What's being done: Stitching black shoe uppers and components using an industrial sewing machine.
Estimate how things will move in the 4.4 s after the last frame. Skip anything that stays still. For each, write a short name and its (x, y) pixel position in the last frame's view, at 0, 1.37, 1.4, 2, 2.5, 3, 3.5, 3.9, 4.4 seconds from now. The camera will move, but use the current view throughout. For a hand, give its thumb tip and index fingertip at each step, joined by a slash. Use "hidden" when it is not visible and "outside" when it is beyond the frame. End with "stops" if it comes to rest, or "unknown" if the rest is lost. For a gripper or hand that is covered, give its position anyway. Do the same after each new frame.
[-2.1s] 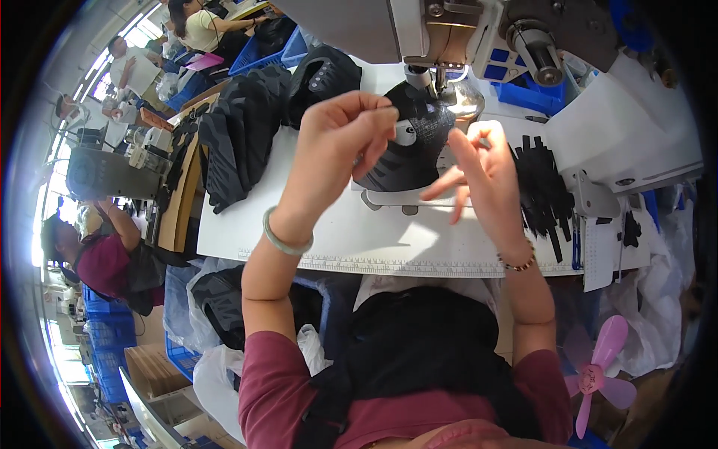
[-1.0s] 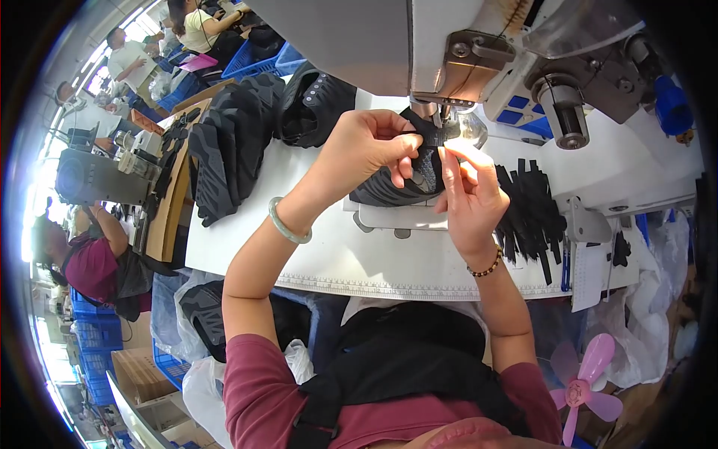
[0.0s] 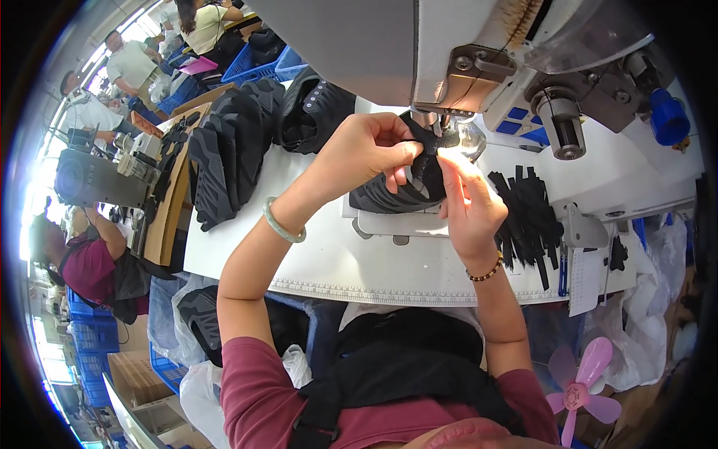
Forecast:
black shoe upper: (402, 185) (406, 184) (406, 183) (402, 189) (316, 223) (309, 231) (308, 245) (318, 254) (219, 229)
black webbing strip: (431, 145) (430, 137) (430, 138) (431, 139) (332, 196) (341, 231) (367, 230) hidden hidden
left hand: (420, 147)/(413, 152) (426, 122)/(429, 125) (425, 120)/(426, 124) (418, 131)/(422, 136) (319, 221)/(330, 169) (316, 215)/(314, 175) (269, 225)/(260, 218) (283, 233)/(294, 243) (186, 226)/(191, 209)
right hand: (440, 174)/(442, 156) (444, 170)/(453, 155) (445, 169)/(455, 156) (431, 186)/(452, 188) (353, 239)/(345, 188) (365, 259)/(343, 254) (353, 258)/(359, 239) (300, 324)/(295, 317) (244, 301)/(231, 290)

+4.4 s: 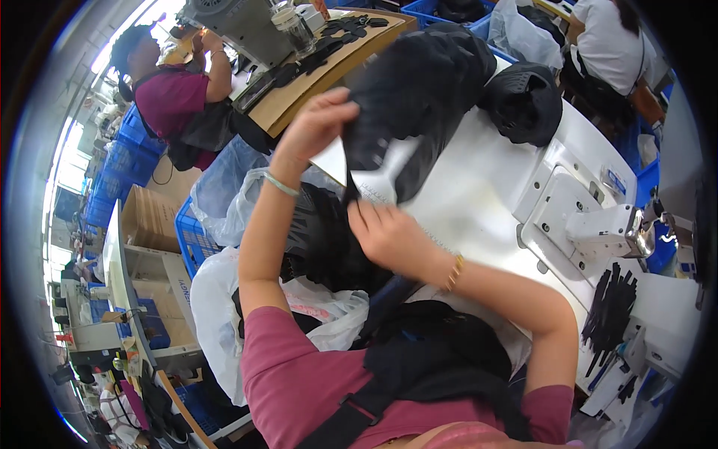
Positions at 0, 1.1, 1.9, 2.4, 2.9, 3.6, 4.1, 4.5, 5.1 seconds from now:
black shoe upper: hidden (533, 96) (571, 220) (622, 237) (621, 235) (615, 233) (610, 240) (616, 232) (616, 232)
black webbing strip: hidden hidden hidden hidden hidden hidden (592, 295) (590, 300) (604, 287)
left hand: (358, 112)/(372, 100) (549, 120)/(537, 98) (567, 223)/(562, 234) (628, 191)/(621, 197) (628, 195)/(623, 204) (626, 198)/(607, 205) (624, 217)/(613, 209) (580, 303)/(594, 295) (586, 296)/(591, 290)
right hand: (368, 227)/(362, 208) (494, 251)/(494, 240) (549, 267)/(540, 260) (627, 250)/(614, 246) (623, 251)/(614, 246) (595, 291)/(596, 284) (591, 309)/(596, 309) (589, 306)/(594, 304) (598, 298)/(595, 295)

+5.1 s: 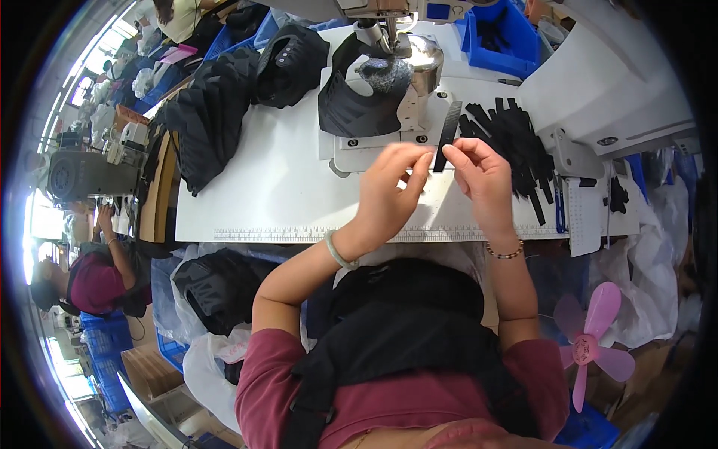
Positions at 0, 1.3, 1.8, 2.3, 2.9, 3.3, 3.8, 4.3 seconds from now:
black shoe upper: (361, 99) (361, 99) (361, 99) (361, 99) (364, 121) (364, 114) stops
black webbing strip: (447, 137) (423, 155) (415, 138) (402, 118) (393, 68) stops
left hand: (431, 163)/(433, 152) (418, 152)/(422, 141) (407, 142)/(405, 141) (382, 116)/(381, 117) (377, 59)/(380, 74) (377, 65)/(380, 78) (380, 65)/(381, 77) (379, 68)/(376, 84)
right hand: (448, 152)/(448, 151) (425, 149)/(437, 144) (424, 150)/(422, 122) (417, 139)/(427, 115) (408, 96)/(429, 104) (411, 103)/(415, 81) (409, 109)/(407, 84) (408, 108)/(405, 83)

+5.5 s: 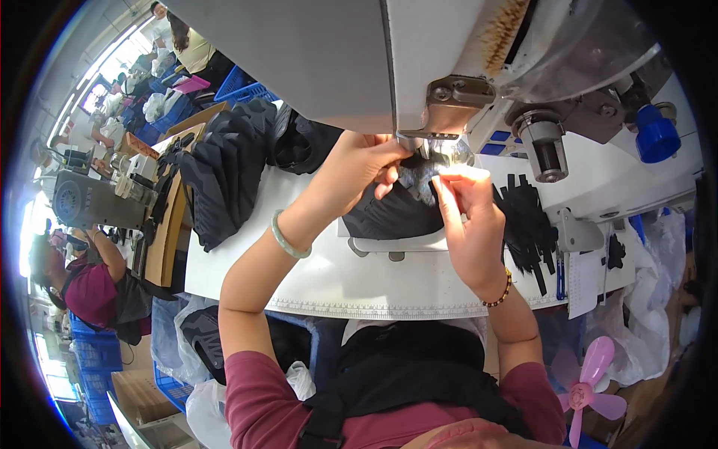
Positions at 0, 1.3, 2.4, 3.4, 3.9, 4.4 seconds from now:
black shoe upper: (395, 209) (292, 235) (270, 265) (247, 256) (221, 254) (231, 273)
left hand: (410, 145)/(409, 153) (286, 190)/(284, 194) (264, 245)/(259, 238) (229, 238)/(223, 234) (168, 251)/(165, 244) (165, 252)/(172, 247)
right hand: (437, 191)/(443, 173) (378, 259)/(393, 256) (311, 275)/(313, 264) (278, 285)/(278, 276) (246, 354)/(236, 322) (240, 290)/(239, 289)

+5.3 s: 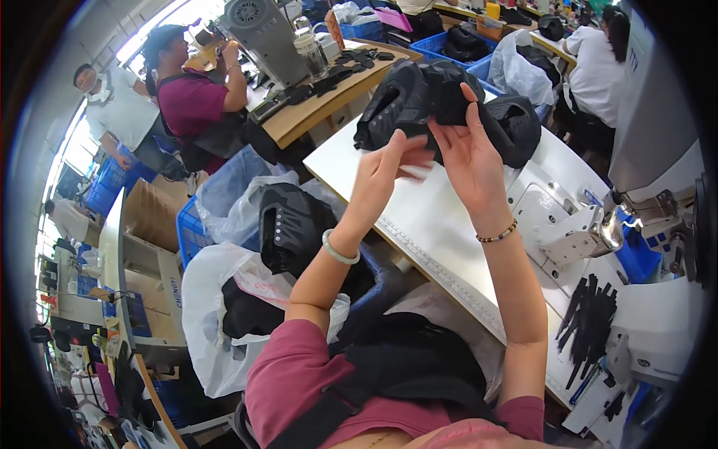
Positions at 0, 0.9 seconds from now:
black shoe upper: (443, 101) (474, 162)
left hand: (396, 128)/(422, 144) (485, 159)/(487, 138)
right hand: (482, 105)/(457, 84) (500, 146)/(499, 131)

